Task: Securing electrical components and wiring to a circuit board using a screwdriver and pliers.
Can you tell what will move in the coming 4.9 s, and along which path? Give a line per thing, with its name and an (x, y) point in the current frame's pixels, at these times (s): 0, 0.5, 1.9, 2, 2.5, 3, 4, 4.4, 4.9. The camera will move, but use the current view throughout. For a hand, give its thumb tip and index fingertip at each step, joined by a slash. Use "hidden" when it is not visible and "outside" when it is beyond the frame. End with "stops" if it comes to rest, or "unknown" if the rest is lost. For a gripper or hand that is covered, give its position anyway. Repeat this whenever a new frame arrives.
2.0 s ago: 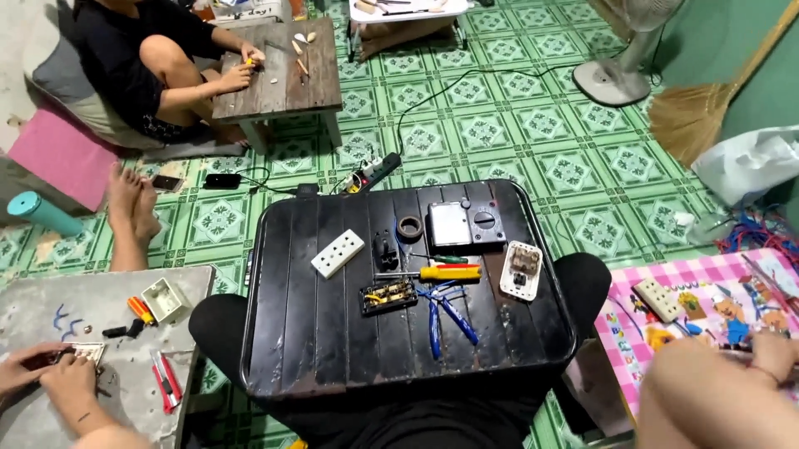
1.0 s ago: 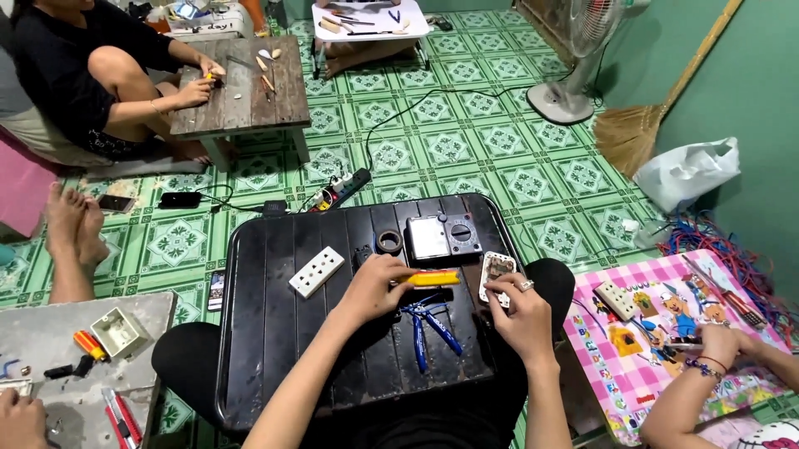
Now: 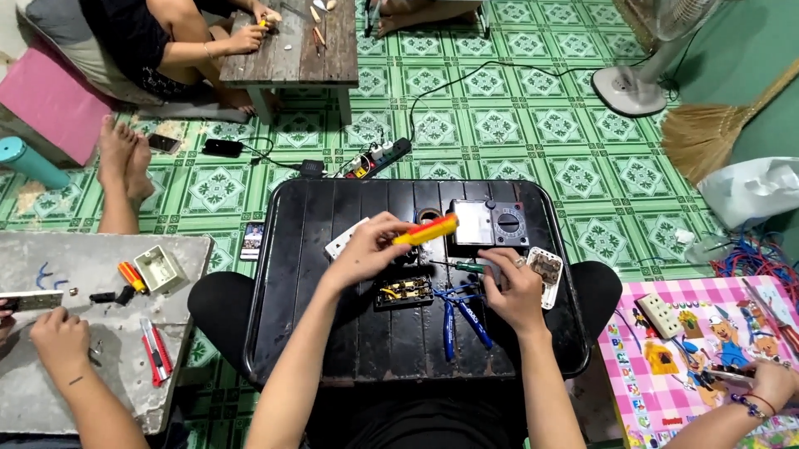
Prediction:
yellow and red screwdriver: (422, 232) (502, 223) (476, 219) (476, 219) (480, 219) (493, 216) (500, 213) (497, 213) (466, 236)
left hand: (410, 248)/(416, 230) (422, 263)/(420, 247) (415, 270)/(409, 267) (416, 269)/(410, 267) (415, 268)/(407, 266) (415, 258)/(411, 257) (418, 251)/(421, 247) (417, 255)/(422, 249) (413, 289)/(427, 273)
right hand: (484, 269)/(479, 255) (519, 213)/(536, 189) (486, 210)/(509, 183) (485, 210)/(507, 183) (494, 207)/(516, 182) (509, 205)/(533, 184) (522, 205)/(544, 191) (518, 205)/(542, 188) (455, 251)/(494, 209)

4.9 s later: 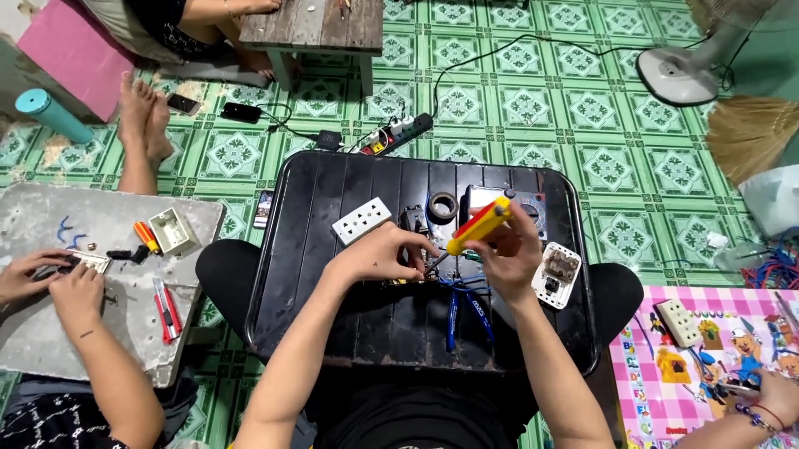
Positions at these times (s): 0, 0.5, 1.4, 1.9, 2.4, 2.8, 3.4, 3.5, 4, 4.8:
yellow and red screwdriver: (476, 228) (433, 239) (425, 252) (427, 255) (432, 247) (435, 260) stops
left hand: (417, 277)/(433, 261) (410, 282)/(413, 276) (417, 289)/(412, 277) (425, 277)/(405, 277) (424, 281)/(415, 275) (423, 286)/(413, 278) (422, 288)/(408, 272) (424, 291)/(410, 273) (422, 284)/(401, 273) (422, 283)/(412, 277)
right hand: (464, 241)/(510, 200) (427, 257)/(441, 218) (420, 266)/(427, 240) (425, 273)/(421, 263) (421, 275)/(424, 244) (426, 280)/(433, 244) (422, 276)/(420, 239) (424, 276)/(423, 241) (421, 280)/(417, 254) (421, 278)/(426, 270)

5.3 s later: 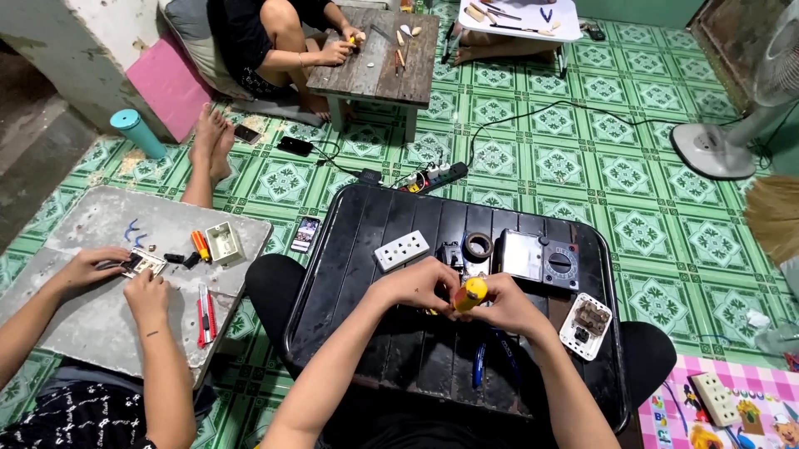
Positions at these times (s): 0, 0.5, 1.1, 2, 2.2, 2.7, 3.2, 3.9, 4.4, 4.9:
yellow and red screwdriver: (468, 297) (481, 284) (472, 283) (480, 274) (485, 272) (525, 259) (493, 283) (540, 295) stops
white socket cover: (401, 251) (401, 251) (401, 251) (401, 251) (401, 251) (411, 245) (414, 229) (405, 219) (403, 242) (417, 251)
black socket base with wires: (431, 313) (431, 312) (433, 315) (443, 310) (445, 311) (441, 307) (441, 307) (432, 303) (485, 258) (474, 250)
left hand: (455, 315)/(444, 304) (457, 315)/(445, 308) (456, 318)/(443, 306) (453, 320)/(448, 311) (454, 319)/(449, 310) (408, 262)/(415, 236) (412, 242)/(422, 208) (403, 223)/(392, 176) (399, 208)/(419, 204) (412, 209)/(440, 221)
right hand: (454, 314)/(458, 312) (459, 307)/(460, 303) (476, 305)/(488, 248) (468, 306)/(484, 271) (471, 305)/(501, 260) (510, 280)/(507, 244) (493, 306)/(480, 274) (445, 321)/(449, 287) (480, 284)/(498, 261) (473, 273)/(474, 252)

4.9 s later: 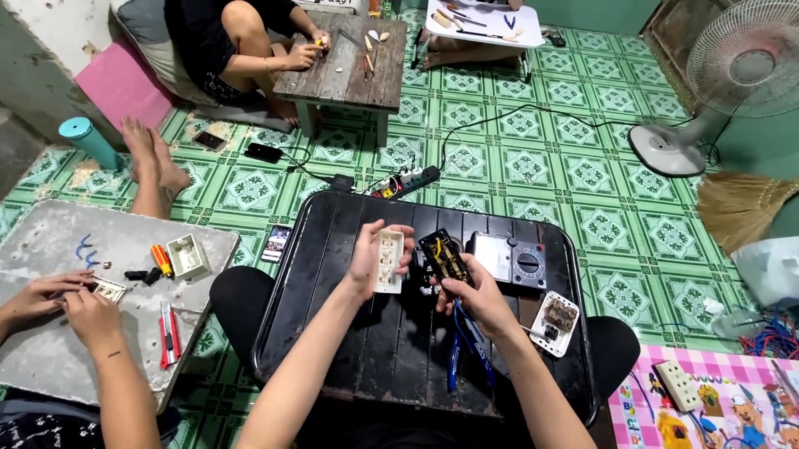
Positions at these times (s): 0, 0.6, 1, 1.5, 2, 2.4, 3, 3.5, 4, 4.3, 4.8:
white socket cover: (388, 261) (402, 251) (402, 252) (407, 259) (405, 255) (401, 251) (401, 251) (443, 269) (439, 274) (441, 275) (452, 269)
black socket base with wires: (444, 258) (434, 274) (422, 284) (420, 282) (418, 279) (414, 280) (416, 278) (442, 285) (448, 292) (454, 290) (460, 285)
left hand: (382, 218)/(411, 229) (410, 257)/(415, 234) (422, 260)/(415, 243) (417, 261)/(415, 254) (412, 260)/(413, 253) (412, 255)/(414, 248) (410, 250)/(407, 221) (454, 270)/(450, 244) (460, 282)/(455, 250) (458, 288)/(458, 247) (454, 292)/(448, 250)
right hand: (444, 281)/(445, 260) (450, 269)/(438, 270) (437, 278)/(420, 277) (426, 285)/(414, 270) (412, 291)/(414, 264) (414, 292)/(417, 262) (419, 295)/(421, 267) (422, 311)/(426, 282) (423, 319)/(426, 287) (429, 316)/(433, 282) (446, 298)/(446, 274)

